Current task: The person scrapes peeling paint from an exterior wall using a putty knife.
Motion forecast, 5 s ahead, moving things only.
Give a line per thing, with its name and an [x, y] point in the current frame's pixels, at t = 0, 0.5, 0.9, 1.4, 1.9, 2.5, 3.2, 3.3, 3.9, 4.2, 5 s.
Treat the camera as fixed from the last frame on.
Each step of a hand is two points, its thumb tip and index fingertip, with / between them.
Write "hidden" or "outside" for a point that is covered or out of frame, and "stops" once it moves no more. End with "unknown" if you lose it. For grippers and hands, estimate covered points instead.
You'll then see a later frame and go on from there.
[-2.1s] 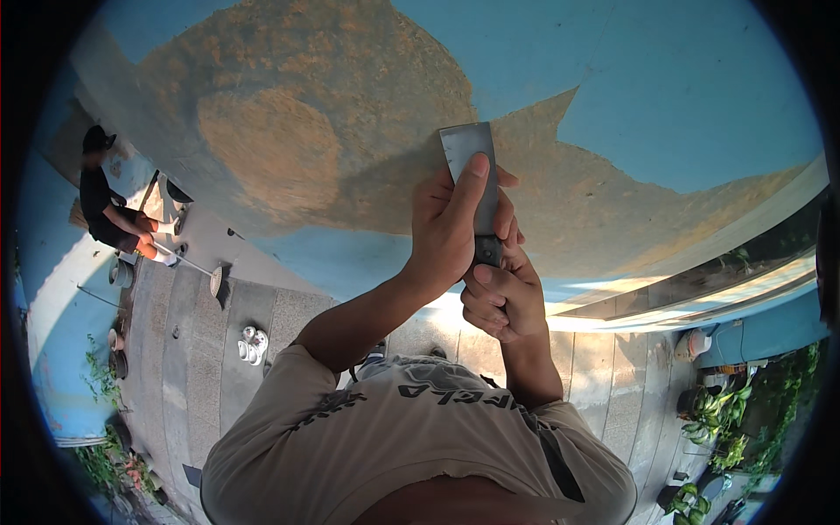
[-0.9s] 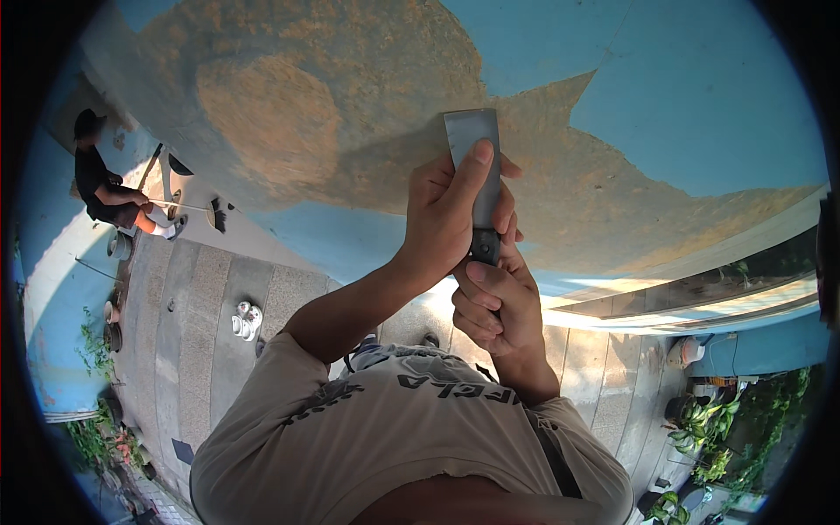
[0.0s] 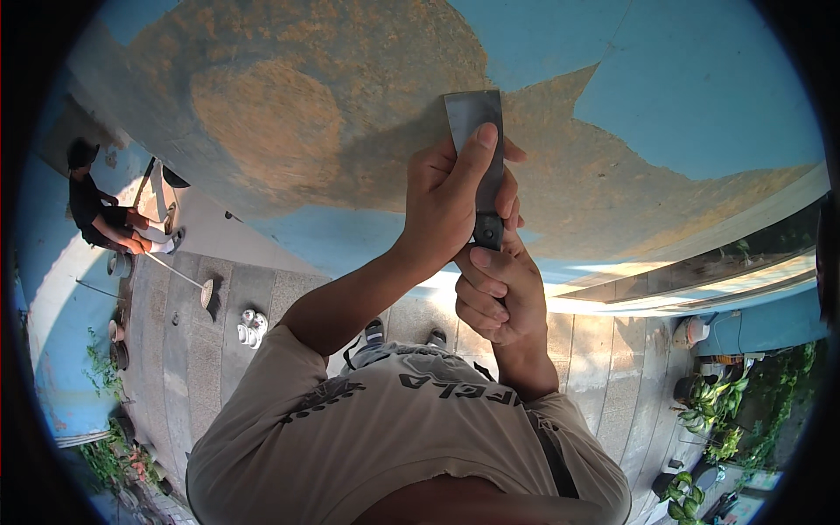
metal putty knife with black handle: [486, 194] [491, 190] [496, 177] [499, 176] [499, 176] [510, 187] [504, 178] [509, 199] [508, 189] [503, 174] [513, 180]
left hand: [485, 122]/[520, 158] [485, 115]/[522, 153] [480, 108]/[520, 144] [484, 109]/[522, 143] [476, 109]/[514, 139] [492, 111]/[528, 146] [487, 110]/[522, 144] [489, 120]/[523, 150] [489, 109]/[527, 144] [485, 104]/[523, 139] [501, 113]/[535, 151]
right hand: [483, 251]/[484, 225] [491, 247]/[493, 223] [494, 243]/[498, 214] [501, 236]/[505, 217] [501, 237]/[503, 218] [513, 239]/[517, 222] [507, 242]/[514, 231] [511, 251]/[517, 238] [508, 245]/[510, 223] [505, 239]/[512, 228] [517, 241]/[523, 233]

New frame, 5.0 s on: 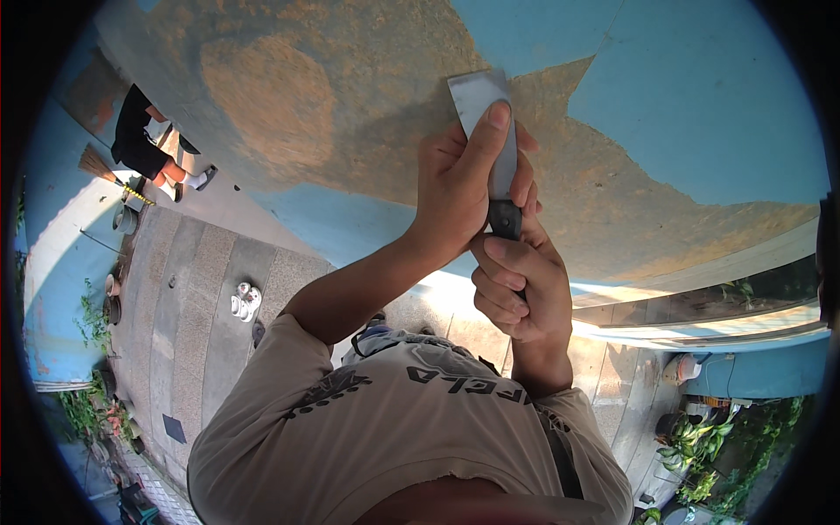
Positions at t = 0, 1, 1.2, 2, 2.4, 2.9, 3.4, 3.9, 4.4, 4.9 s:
metal putty knife with black handle: [501, 181] [499, 183] [502, 189] [497, 183] [507, 200] [489, 192] [474, 186] [483, 201] [509, 185] [360, 315]
left hand: [494, 109]/[529, 155] [493, 105]/[528, 152] [492, 110]/[528, 155] [488, 109]/[522, 150] [502, 116]/[532, 161] [484, 101]/[516, 145] [465, 96]/[500, 138] [481, 128]/[511, 164] [431, 252]/[452, 255] [389, 318]/[418, 302]
right hand: [499, 245]/[506, 238] [498, 248]/[501, 228] [495, 251]/[500, 233] [489, 247]/[498, 242] [496, 253]/[506, 248] [475, 241]/[485, 235] [465, 239]/[474, 233] [474, 255]/[479, 230] [507, 238]/[499, 187] [333, 347]/[332, 302]

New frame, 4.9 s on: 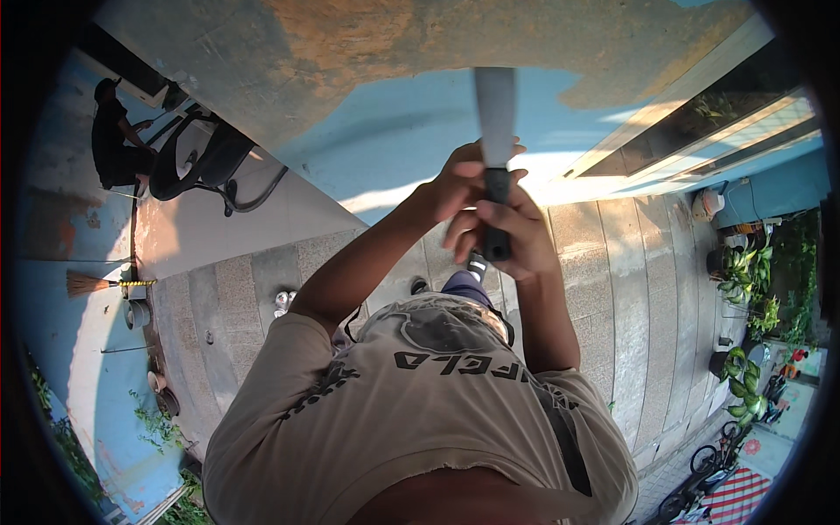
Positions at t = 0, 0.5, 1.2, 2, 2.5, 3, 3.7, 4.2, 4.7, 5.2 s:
metal putty knife with black handle: [496, 157] [405, 181] [547, 146] [528, 145] [580, 70] [584, 18] [591, 15] [599, 19] stops
left hand: [507, 167]/[519, 149] [504, 181]/[508, 166] [502, 168]/[497, 166] [510, 123]/[526, 123] [567, 31]/[588, 58] outside outside outside outside outside
right hand: [483, 204]/[454, 167] [397, 235]/[378, 196] [523, 159]/[525, 132] [519, 163]/[512, 148] [600, 101]/[565, 51] [597, 51]/[561, 8] [605, 49]/[572, 7] [609, 45]/[574, 4] [614, 43]/[590, 12] [613, 43]/[588, 12]

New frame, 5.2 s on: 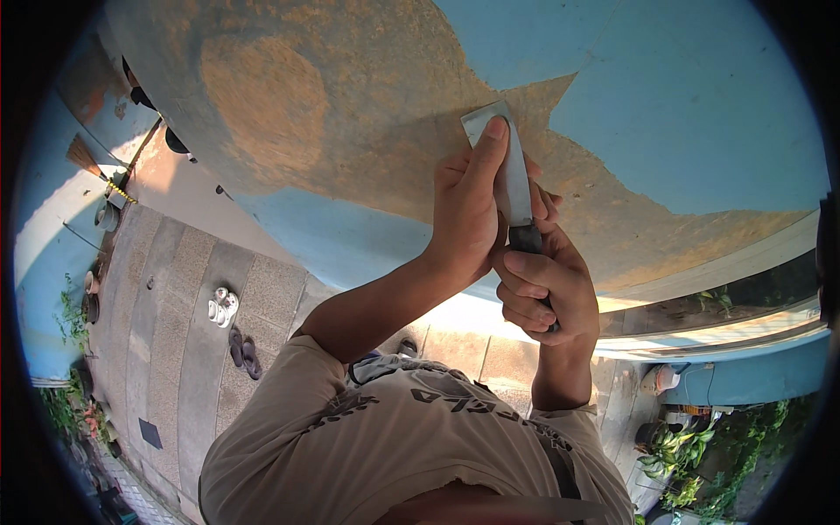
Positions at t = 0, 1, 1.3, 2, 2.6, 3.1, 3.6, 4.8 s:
metal putty knife with black handle: [518, 209] [521, 206] [513, 191] [522, 205] [487, 233] [476, 261] [504, 235] [544, 241]
left hand: [491, 115]/[528, 165] [495, 109]/[536, 161] [489, 109]/[528, 161] [489, 107]/[533, 160] [448, 157]/[493, 191] [396, 268]/[414, 261] [346, 307]/[360, 304] [558, 216]/[576, 219]
right hand: [517, 247]/[508, 198] [520, 251]/[512, 200] [510, 232]/[502, 184] [520, 240]/[516, 190] [489, 273]/[473, 214] [463, 302]/[468, 239] [494, 274]/[504, 227] [606, 349]/[619, 321]

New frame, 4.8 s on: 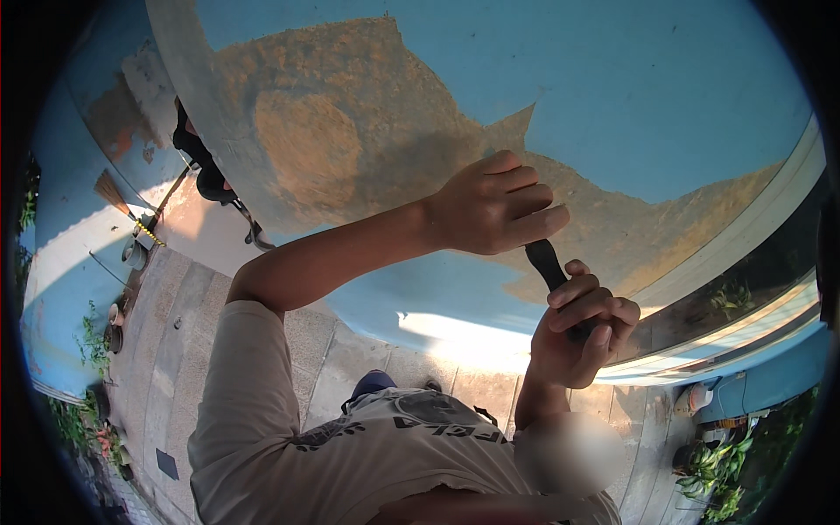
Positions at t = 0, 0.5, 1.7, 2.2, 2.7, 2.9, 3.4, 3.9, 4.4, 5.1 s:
metal putty knife with black handle: [534, 240] [536, 227] [536, 220] [541, 223] [530, 223] [524, 217] [527, 218] [533, 219] [530, 220] [526, 207]
left hand: [547, 223]/[559, 221] [554, 221]/[552, 217] [539, 218]/[527, 207] [537, 221]/[531, 214] [534, 224]/[525, 215] [534, 220]/[525, 213] [533, 218]/[528, 212] [532, 222]/[525, 216] [531, 222]/[536, 217] [535, 216]/[533, 212]
right hand: [599, 319]/[607, 294] [629, 289]/[622, 270] [645, 262]/[624, 257] [645, 265]/[625, 264] [633, 267]/[614, 265] [631, 273]/[612, 264] [634, 272]/[619, 263] [636, 278]/[620, 273] [627, 263]/[615, 264] [617, 254]/[609, 260]

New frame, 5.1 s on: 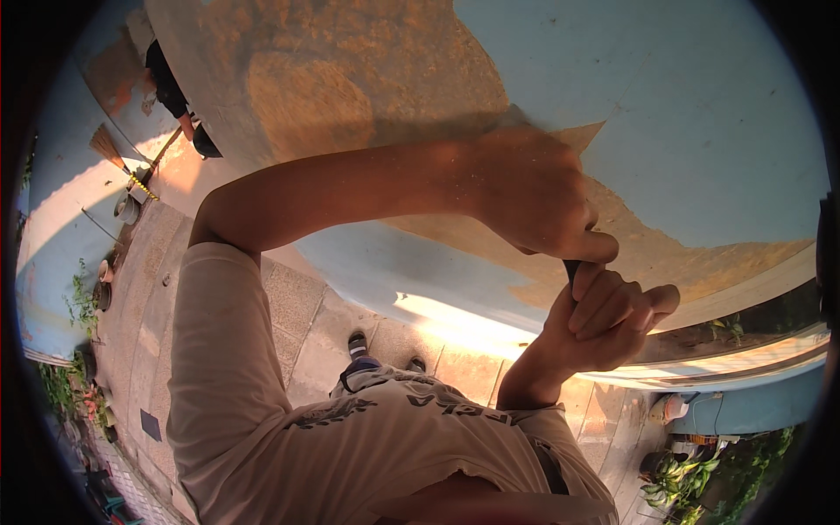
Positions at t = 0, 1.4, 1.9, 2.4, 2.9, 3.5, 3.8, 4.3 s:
metal putty knife with black handle: [562, 230] [642, 226] [635, 156] [449, 338] [389, 378] [477, 429] [510, 406] [482, 301]
left hand: [566, 236]/[567, 233] [653, 217]/[663, 210] [482, 283]/[503, 292] [422, 340]/[436, 332] [386, 345]/[399, 350] [473, 421]/[480, 410] [474, 416]/[489, 384] [456, 346]/[468, 333]
right hand: [653, 312]/[639, 310] [759, 315]/[751, 296] [748, 202]/[740, 183] [531, 380]/[519, 380] [412, 433]/[420, 429] [464, 445]/[480, 413] [495, 420]/[501, 416] [458, 310]/[460, 308]

